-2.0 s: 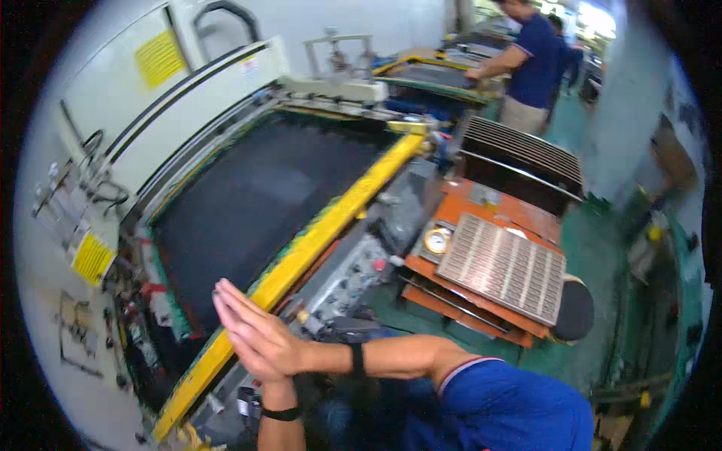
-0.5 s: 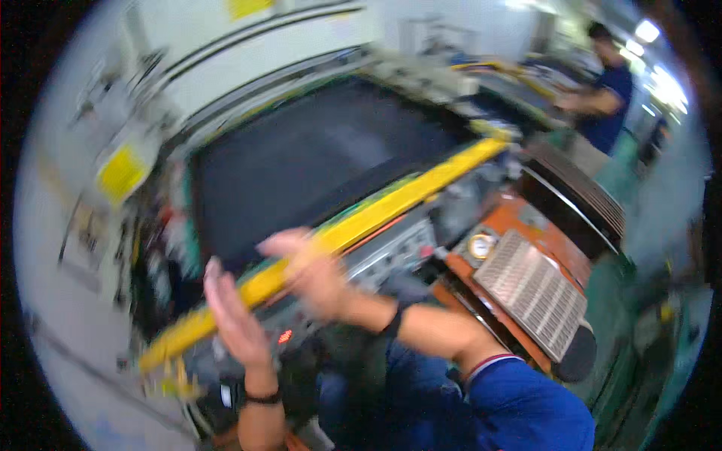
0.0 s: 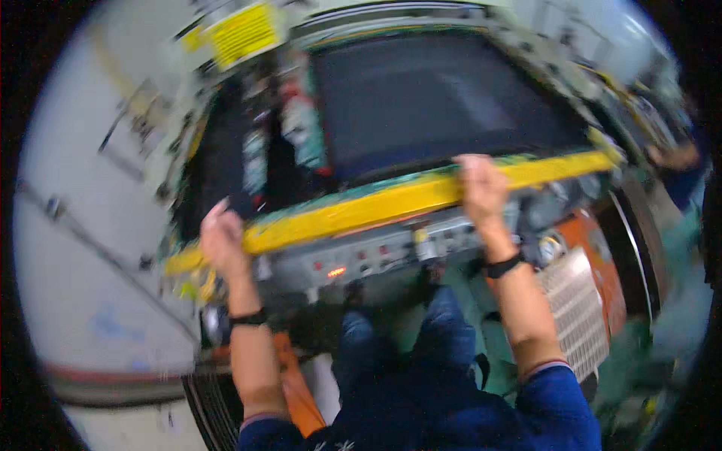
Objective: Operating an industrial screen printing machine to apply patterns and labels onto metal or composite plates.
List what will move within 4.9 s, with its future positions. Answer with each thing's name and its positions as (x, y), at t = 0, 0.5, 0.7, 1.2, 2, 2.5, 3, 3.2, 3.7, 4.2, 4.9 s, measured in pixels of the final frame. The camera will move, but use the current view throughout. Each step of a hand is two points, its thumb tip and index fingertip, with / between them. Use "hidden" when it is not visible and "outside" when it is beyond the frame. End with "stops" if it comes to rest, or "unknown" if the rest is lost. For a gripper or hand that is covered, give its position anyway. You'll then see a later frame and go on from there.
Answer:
copper circuit panel with black ink coating: hidden hidden hidden hidden hidden hidden hidden hidden hidden (341, 151) (347, 131)
left hand: (207, 219)/(221, 204) (194, 214)/(210, 203) (193, 217)/(208, 207) (196, 222)/(209, 212) (201, 223)/(209, 212) (202, 217)/(210, 208) (202, 214)/(210, 204) (204, 225)/(207, 215) (223, 230)/(232, 220) (225, 194)/(228, 192) (243, 153)/(246, 150)
right hand: (464, 163)/(456, 163) (451, 156)/(451, 169) (439, 162)/(443, 178) (430, 174)/(437, 184) (443, 211)/(446, 196) (443, 215)/(444, 197) (443, 218)/(443, 199) (437, 219)/(438, 202) (456, 225)/(455, 199) (504, 232)/(500, 217) (533, 197)/(530, 186)

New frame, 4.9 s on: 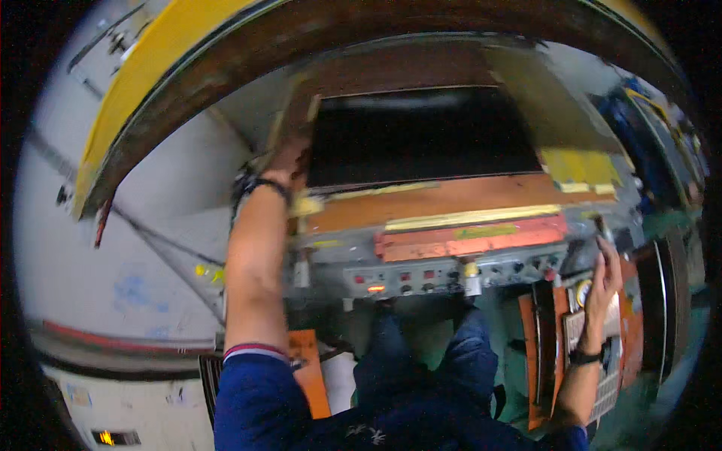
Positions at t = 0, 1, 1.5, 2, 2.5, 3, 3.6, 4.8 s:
copper circuit panel with black ink coating: (417, 133) (415, 218) (428, 304) (437, 189) (440, 127) (427, 120) (428, 122) (423, 127)
left hand: (295, 138)/(298, 134) (243, 255)/(250, 237) (170, 275)/(194, 250) (248, 185)/(256, 164) (308, 135)/(310, 119) (313, 144)/(313, 123) (315, 153)/(310, 129) (314, 156)/(308, 130)
right hand: (601, 251)/(601, 237) (627, 216)/(596, 189) (624, 299)/(619, 265) (607, 183)/(590, 179) (564, 129)/(560, 131) (567, 114)/(561, 109) (565, 120)/(558, 115) (565, 120)/(560, 115)

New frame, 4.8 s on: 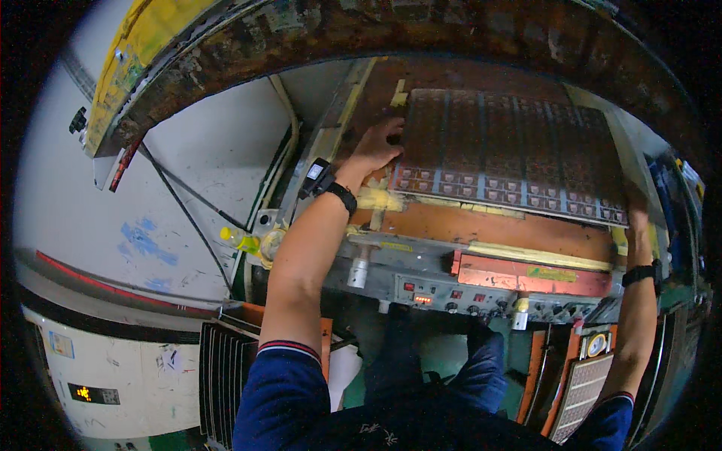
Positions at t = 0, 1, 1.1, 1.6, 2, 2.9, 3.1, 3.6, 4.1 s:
copper circuit panel with black ink coating: (510, 152) (504, 154) (509, 155) (565, 203) (565, 203) hidden hidden hidden hidden
printing screen frame with yellow bar: (423, 17) (423, 17) (423, 17) (423, 17) (573, 0) (603, 205) (578, 239) (544, 226) (547, 233)
left hand: (403, 149)/(402, 121) (395, 194)/(393, 170) (398, 194)/(396, 170) (351, 181)/(356, 161) (129, 183)/(151, 134) (271, 127)/(278, 135) (316, 187)/(323, 182) (304, 174)/(309, 167) (310, 174)/(314, 165)
right hand: (630, 188)/(627, 180) (617, 191)/(614, 187) (619, 196)/(617, 193) (666, 255)/(681, 236) unknown

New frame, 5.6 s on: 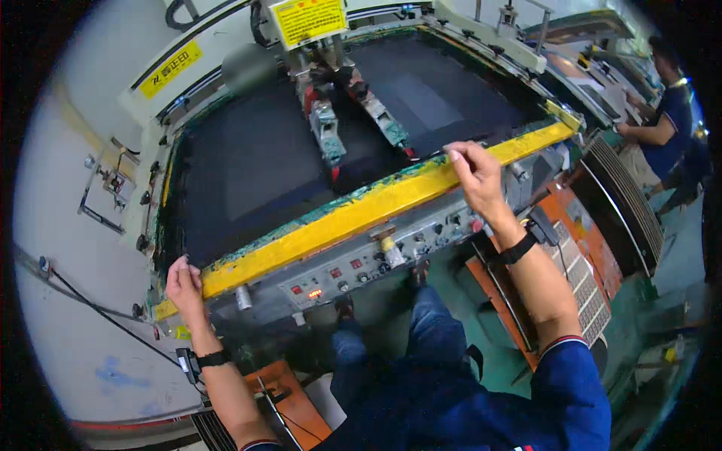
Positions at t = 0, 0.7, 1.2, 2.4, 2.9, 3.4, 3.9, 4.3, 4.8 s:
left hand: (182, 262)/(186, 256) (182, 260)/(187, 255) (182, 264)/(186, 257) (176, 263)/(183, 256) (179, 260)/(184, 254) (190, 258)/(190, 250) (180, 265)/(186, 259) (177, 269)/(183, 261) (174, 273)/(167, 262)
right hand: (453, 154)/(450, 149) (445, 161)/(448, 163) (456, 158)/(456, 157) (443, 182)/(445, 179) (447, 180)/(449, 178) (469, 175)/(469, 177) (460, 185)/(456, 177) (455, 193)/(450, 184) (446, 195)/(443, 186)

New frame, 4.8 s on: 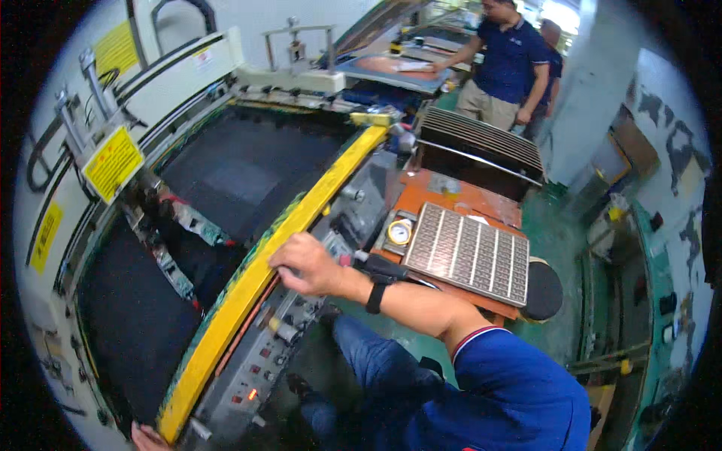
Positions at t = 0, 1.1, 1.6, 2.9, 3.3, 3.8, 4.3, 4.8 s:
copper circuit panel with black ink coating: hidden hidden hidden (184, 297) (182, 265) (178, 267) (166, 270) (204, 319)
left hand: (139, 432)/(130, 425) (139, 419)/(139, 412) (136, 425)/(137, 417) (146, 387)/(150, 386) (131, 341)/(132, 338) (125, 334)/(123, 329) (119, 363)/(120, 362) (158, 435)/(159, 427)
right hand: (283, 271)/(274, 266) (289, 273)/(277, 269) (291, 272)/(276, 269) (316, 278)/(300, 272) (335, 260)/(324, 252) (309, 267)/(298, 259) (246, 161)/(243, 161) (300, 185)/(275, 203)

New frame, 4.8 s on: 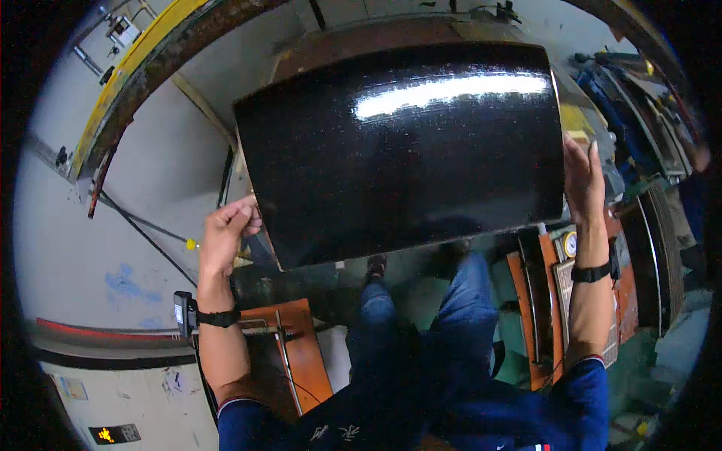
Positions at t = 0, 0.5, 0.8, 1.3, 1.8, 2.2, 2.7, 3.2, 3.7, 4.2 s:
copper circuit panel with black ink coating: (406, 152) (407, 188) (403, 280) (415, 234) (425, 223) (421, 227) (428, 237) (439, 243) (415, 243) (401, 258)
left hand: (249, 205)/(257, 199) (234, 276)/(238, 257) (187, 290)/(211, 258) (227, 291)/(236, 247) (230, 322)/(242, 260) (228, 326)/(241, 257) (226, 308)/(246, 249) (224, 282)/(241, 248) (250, 280)/(252, 263) (249, 291)/(253, 273)
right hand: (594, 144)/(560, 134) (616, 250)/(607, 214) (625, 267)/(595, 224) (613, 260)/(577, 246) (621, 275)/(593, 251) (626, 268)/(596, 249) (626, 273)/(593, 255) (620, 280)/(581, 258) (610, 273)/(585, 241) unknown

